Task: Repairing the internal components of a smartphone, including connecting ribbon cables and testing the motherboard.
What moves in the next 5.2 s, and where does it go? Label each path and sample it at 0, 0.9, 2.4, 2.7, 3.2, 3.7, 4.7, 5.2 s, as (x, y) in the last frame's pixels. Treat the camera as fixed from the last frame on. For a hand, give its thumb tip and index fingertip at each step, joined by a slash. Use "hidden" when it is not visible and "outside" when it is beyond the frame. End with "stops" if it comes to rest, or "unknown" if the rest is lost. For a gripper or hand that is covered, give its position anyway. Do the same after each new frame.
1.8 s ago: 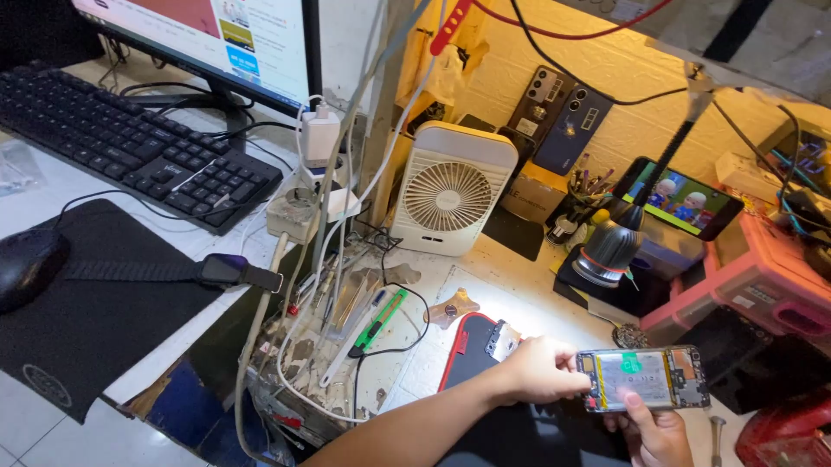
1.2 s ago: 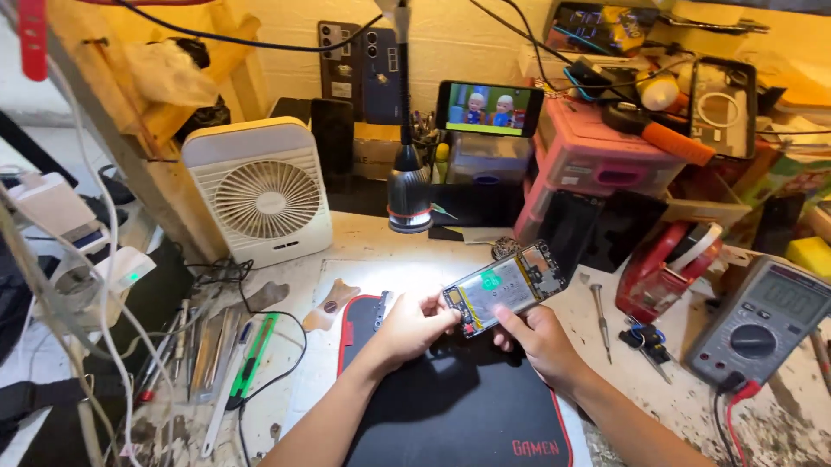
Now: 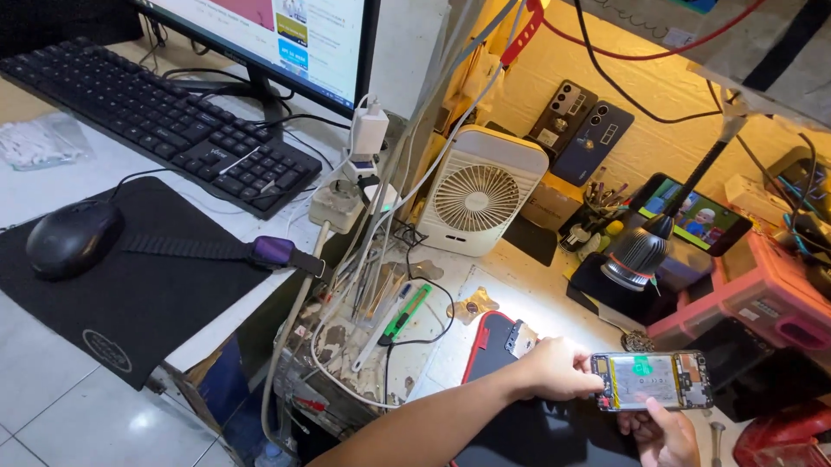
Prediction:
opened smartphone with cracked screen: (651, 381) (654, 387) (771, 453) (758, 451) (728, 461) (727, 460) (687, 448) (648, 426)
white charging cable: (353, 394) (354, 399) (534, 395) (495, 394) (430, 284) (445, 287) (362, 392) (342, 395)
left hand: (597, 388)/(583, 390) (599, 385)/(587, 390) (650, 413)/(659, 420) (617, 419)/(628, 388) (632, 437)/(641, 369) (646, 440)/(654, 382) (616, 430)/(637, 385) (588, 417)/(605, 378)
right hand: (649, 399)/(630, 385) (686, 405)/(667, 385) outside/(764, 394) outside/(751, 388) outside/(744, 399) outside/(735, 397) outside/(666, 402) (629, 451)/(632, 404)

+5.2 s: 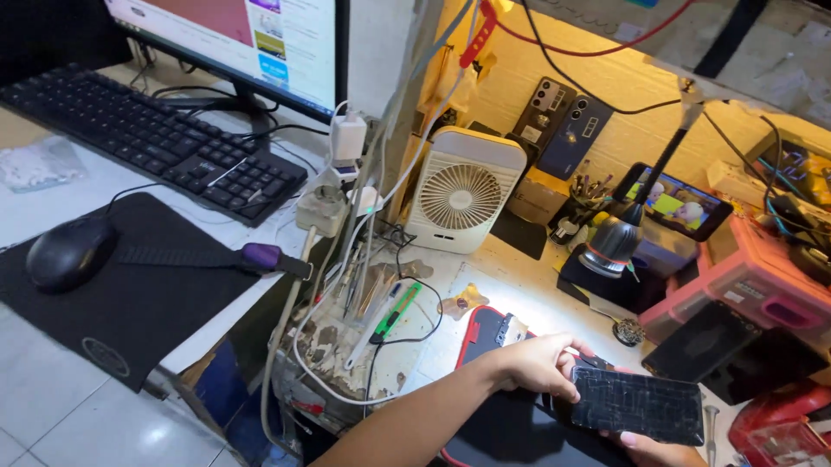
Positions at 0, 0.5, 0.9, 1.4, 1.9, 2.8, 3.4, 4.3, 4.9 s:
opened smartphone with cracked screen: (636, 405) (638, 399) (648, 341) (652, 358) (648, 358) (648, 355) (645, 354) (670, 383) (675, 438)
white charging cable: (335, 394) (335, 404) (338, 399) (338, 399) (342, 398) (345, 402) (338, 398) (365, 389) (449, 375)
left hand: (575, 400)/(592, 361) (580, 398)/(591, 361) (587, 362)/(587, 316) (590, 378)/(593, 335) (586, 380)/(591, 328) (587, 377)/(591, 323) (585, 374)/(587, 331) (581, 360)/(614, 353) (616, 366)/(620, 362)
right hand: (619, 432)/(622, 385) (623, 427)/(628, 366) (646, 351)/(636, 334) (644, 355)/(656, 332) (643, 354)/(654, 330) (645, 351)/(661, 327) (638, 356)/(643, 340) (642, 385)/(641, 368) (687, 431)/(701, 426)

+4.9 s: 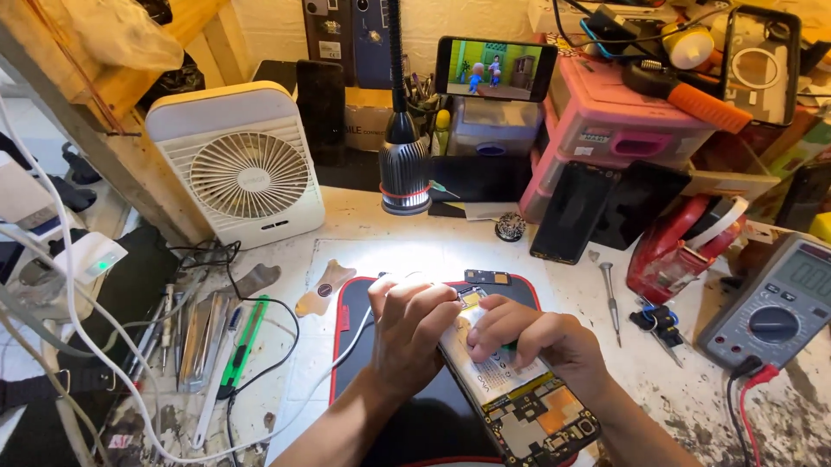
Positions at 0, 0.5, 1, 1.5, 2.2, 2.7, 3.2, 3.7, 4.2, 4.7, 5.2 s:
opened smartphone with cracked screen: (514, 380) (514, 377) (524, 360) (530, 333) (515, 281) (505, 281) (499, 279) (506, 282) (482, 275) (466, 282) (474, 288)
white charging cable: (240, 448) (241, 443) (234, 446) (233, 455) (251, 454) (262, 454) outside (306, 426) (174, 405) (402, 395) (404, 392)
left hand: (457, 311)/(453, 309) (463, 305)/(454, 303) (465, 312)/(461, 301) (440, 311)/(462, 303) (459, 330)/(467, 285) (464, 329)/(462, 280) (469, 321)/(463, 279) (477, 322)/(465, 264) (477, 320)/(480, 267) (444, 285)/(486, 289) (440, 292)/(492, 305)
right hand: (509, 382)/(526, 364) (501, 402)/(512, 389) (507, 380)/(514, 372) (515, 353)/(530, 340) (533, 249)/(525, 222) (518, 250)/(509, 219) (517, 257)/(504, 244) (510, 258)/(498, 251) (535, 301)/(491, 254) (503, 299)/(498, 266) (512, 285)/(507, 276)

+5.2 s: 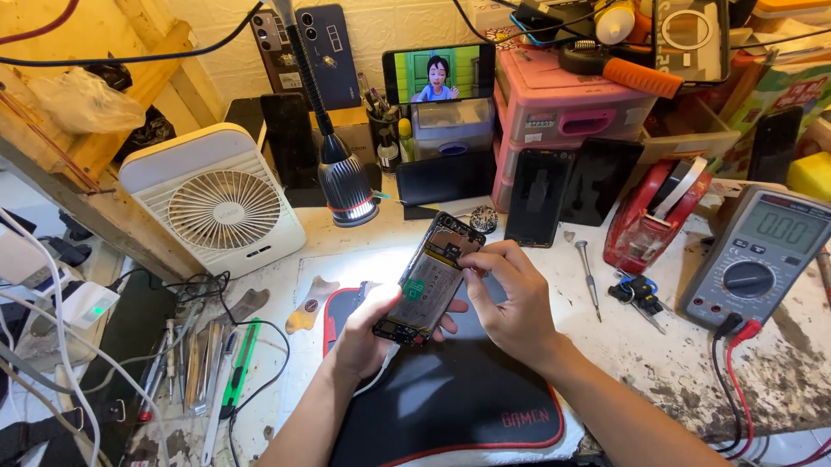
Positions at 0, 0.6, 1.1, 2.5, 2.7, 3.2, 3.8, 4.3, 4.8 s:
opened smartphone with cracked screen: (430, 279) (433, 281) (433, 284) (433, 288) (434, 291) (435, 294) (435, 295) (438, 299) (439, 292)
white charging cable: (370, 383) (371, 383) (369, 386) (363, 385) (362, 386) (362, 387) (361, 391) outside outside
left hand: (392, 286)/(450, 292) (408, 294)/(453, 287) (410, 299)/(450, 286) (393, 293)/(456, 297) (397, 293)/(456, 294) (399, 293)/(458, 293) (399, 296)/(456, 294) (401, 304)/(456, 304) (405, 297)/(450, 301)
right hand: (468, 271)/(461, 263) (463, 271)/(464, 264) (462, 271)/(462, 266) (463, 271)/(462, 240) (462, 273)/(461, 245) (459, 277)/(460, 255) (462, 278)/(464, 260) (475, 277)/(471, 261) (472, 271)/(472, 254)

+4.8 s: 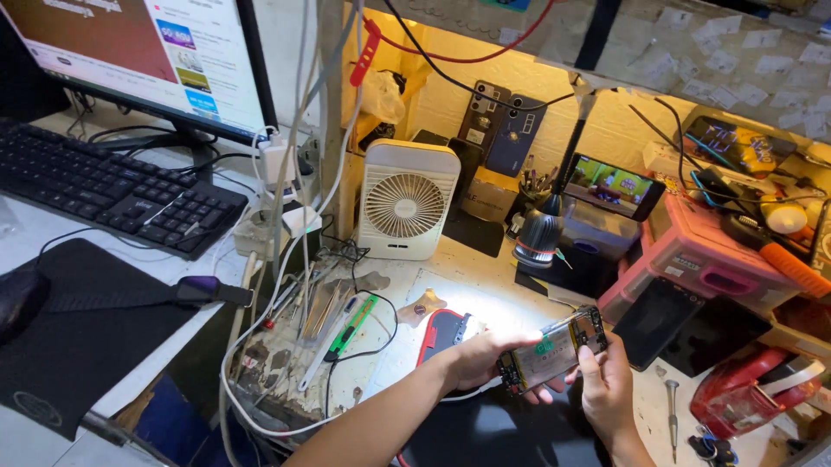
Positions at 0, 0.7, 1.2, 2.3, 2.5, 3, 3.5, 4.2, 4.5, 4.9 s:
opened smartphone with cracked screen: (552, 350) (552, 349) (555, 350) (594, 333) (594, 344) (597, 345) (608, 346) (603, 346) stops
white charging cable: (286, 433) (281, 435) (276, 441) (308, 409) (304, 411) (314, 408) (314, 405) (312, 404) (305, 404) (299, 413)
left hand: (541, 338)/(567, 361) (541, 336)/(564, 368) (545, 335)/(565, 371) (539, 354)/(538, 367) (539, 359)/(537, 371) (541, 355)/(537, 373) (541, 349)/(545, 364) (541, 355)/(549, 362) (539, 361)/(541, 368) (537, 364)/(537, 367)
right hand: (584, 349)/(585, 335) (583, 347)/(585, 333) (587, 347)/(588, 334) (623, 333)/(617, 336) (608, 340)/(609, 330) (598, 339)/(615, 320) (608, 341)/(626, 324) (605, 340)/(621, 321) (595, 348)/(615, 324) (590, 351)/(612, 333)

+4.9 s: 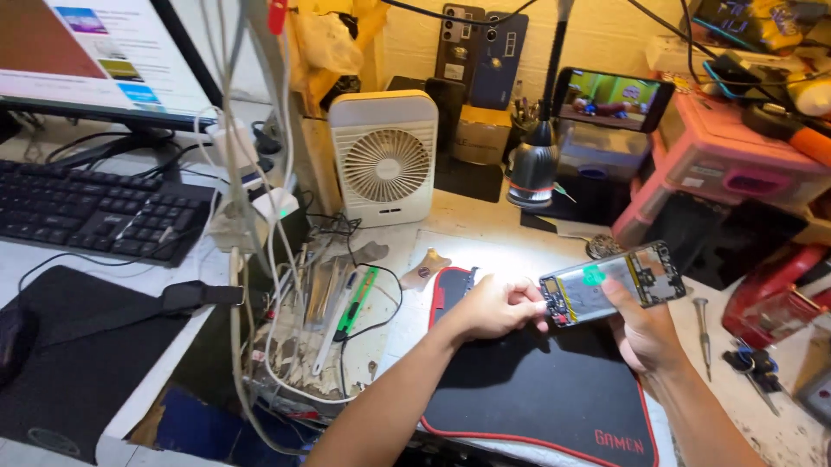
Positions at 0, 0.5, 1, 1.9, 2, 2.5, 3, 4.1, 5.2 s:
opened smartphone with cracked screen: (612, 284) (606, 293) (605, 294) (609, 289) (609, 289) (608, 290) (608, 287) (607, 288) (588, 281)
white charging cable: (312, 398) (319, 400) (324, 398) (318, 400) (317, 399) (318, 401) (319, 397) (323, 397) (346, 391)
right hand: (602, 288)/(624, 265) (601, 289)/(608, 267) stops

